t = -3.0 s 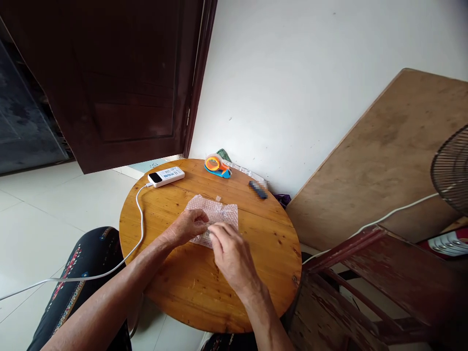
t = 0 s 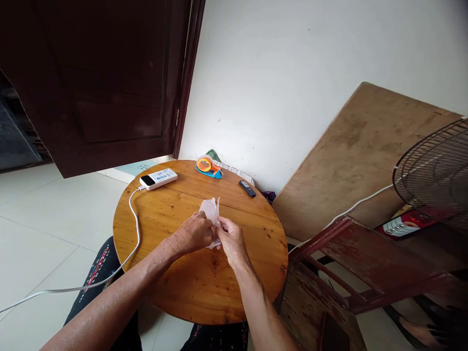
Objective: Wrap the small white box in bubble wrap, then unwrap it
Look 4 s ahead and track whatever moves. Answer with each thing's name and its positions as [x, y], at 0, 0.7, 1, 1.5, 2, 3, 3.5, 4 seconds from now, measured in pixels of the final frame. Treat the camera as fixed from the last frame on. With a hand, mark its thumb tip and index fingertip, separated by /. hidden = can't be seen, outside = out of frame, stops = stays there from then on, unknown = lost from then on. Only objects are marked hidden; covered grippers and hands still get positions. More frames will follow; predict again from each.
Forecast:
pinkish bubble wrap sheet: [211, 218] [210, 216] [212, 222] [211, 224] [210, 225] [213, 220] [207, 235] [207, 238]
left hand: [210, 233]/[211, 234] [207, 233]/[212, 216] [205, 236]/[212, 216] [203, 236]/[217, 219] [204, 238]/[215, 233] [203, 235]/[212, 232] [197, 233]/[196, 222] [205, 243]/[213, 225]
right hand: [211, 223]/[213, 217] [212, 239]/[204, 215] [229, 222]/[228, 213] [217, 225]/[211, 210] [219, 211]/[220, 206] [218, 209]/[222, 211] [214, 242]/[212, 243] [213, 246]/[211, 248]

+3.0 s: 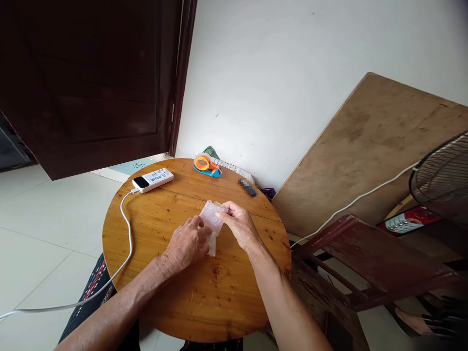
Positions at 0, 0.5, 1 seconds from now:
pinkish bubble wrap sheet: [211, 223] [205, 241] [206, 244]
left hand: [201, 240]/[210, 236] [195, 238]/[193, 226] [203, 249]/[211, 229]
right hand: [216, 213]/[221, 215] [213, 250]/[211, 251] [212, 254]/[210, 257]

